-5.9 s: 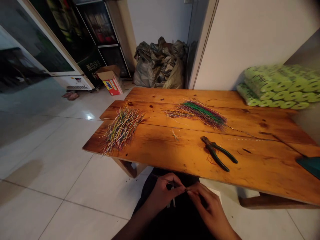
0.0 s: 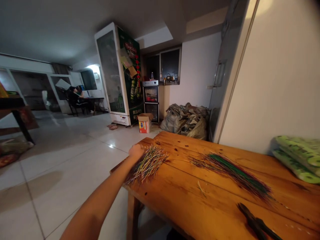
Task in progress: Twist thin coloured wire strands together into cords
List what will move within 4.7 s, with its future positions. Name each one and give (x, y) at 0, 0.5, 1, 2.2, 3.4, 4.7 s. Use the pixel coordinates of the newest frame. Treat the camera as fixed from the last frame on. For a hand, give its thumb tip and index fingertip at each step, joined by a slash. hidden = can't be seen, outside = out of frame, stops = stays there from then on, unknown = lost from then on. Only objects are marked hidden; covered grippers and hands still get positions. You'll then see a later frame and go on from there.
bunch of thin coloured wire strands: hidden hidden hidden (233, 238) (218, 239) outside
left hand: (147, 146)/(144, 147) outside/(212, 219) (211, 235)/(209, 216) (222, 211)/(231, 213) (222, 235)/outside (218, 232)/(223, 239)

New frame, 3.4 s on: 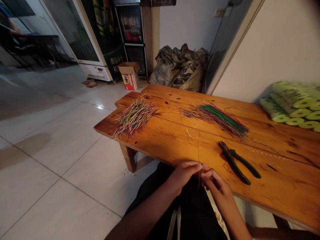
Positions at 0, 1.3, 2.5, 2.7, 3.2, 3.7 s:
bunch of thin coloured wire strands: (199, 168) (200, 171) (209, 182) (209, 182) (209, 182) (211, 184)
left hand: (204, 166)/(211, 168) (201, 164)/(204, 168) (212, 177)/(216, 177) (210, 175)/(214, 175) (207, 171)/(211, 170) (207, 175)/(211, 175)
right hand: (203, 174)/(204, 182) (227, 168)/(219, 165) unknown

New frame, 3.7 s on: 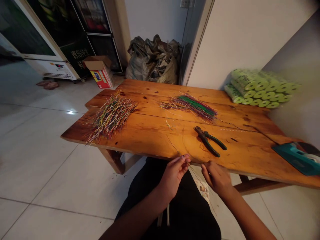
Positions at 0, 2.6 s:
bunch of thin coloured wire strands: (189, 164) (181, 160)
left hand: (185, 157)/(188, 157) (179, 154)/(183, 152)
right hand: (202, 167)/(201, 171) (229, 129)/(223, 129)

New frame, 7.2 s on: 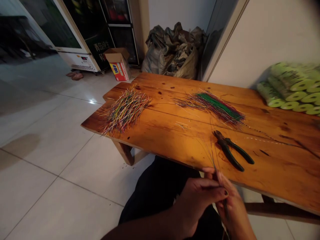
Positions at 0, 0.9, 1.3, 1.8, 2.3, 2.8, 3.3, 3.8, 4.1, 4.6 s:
bunch of thin coloured wire strands: (218, 181) (221, 183) (223, 183) (225, 183) (229, 181) (230, 182) (231, 189) (227, 187) (225, 184) (223, 183)
left hand: (229, 191)/(238, 195) (226, 190)/(233, 192) (227, 190)/(233, 194) (229, 192)/(237, 195) (214, 215)/(218, 220) (217, 218)/(210, 222) (197, 201)/(198, 201) (212, 192)/(217, 194) (223, 190)/(228, 196) (224, 194)/(227, 195)
right hand: (223, 173)/(205, 168) (221, 182)/(219, 181) (221, 181)/(221, 182) (223, 183)/(222, 184) (230, 181)/(229, 181) (229, 180)/(228, 181) (230, 188)/(228, 186) (226, 190)/(225, 188) (223, 186)/(221, 185) (221, 185)/(219, 185)

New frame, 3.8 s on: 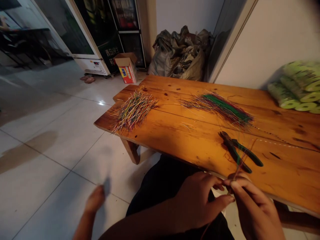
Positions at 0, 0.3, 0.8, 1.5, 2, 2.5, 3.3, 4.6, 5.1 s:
bunch of thin coloured wire strands: (231, 184) (229, 181) (227, 181) (215, 179) (216, 178) (218, 177) (215, 176) (213, 176) (217, 177)
left hand: (216, 186)/(221, 190) (227, 186)/(232, 193) (228, 191)/(231, 192) (216, 179)/(221, 193) (217, 178)/(220, 192) (220, 177)/(223, 192) (215, 176)/(219, 188) (214, 177)/(216, 189) (211, 176)/(216, 184)
right hand: (231, 188)/(230, 185) (228, 183)/(226, 183) (226, 182)/(224, 183) (219, 170)/(217, 177) (219, 170)/(217, 177) (221, 169)/(219, 178) (221, 169)/(216, 171) (218, 170)/(215, 171) (222, 171)/(217, 173)

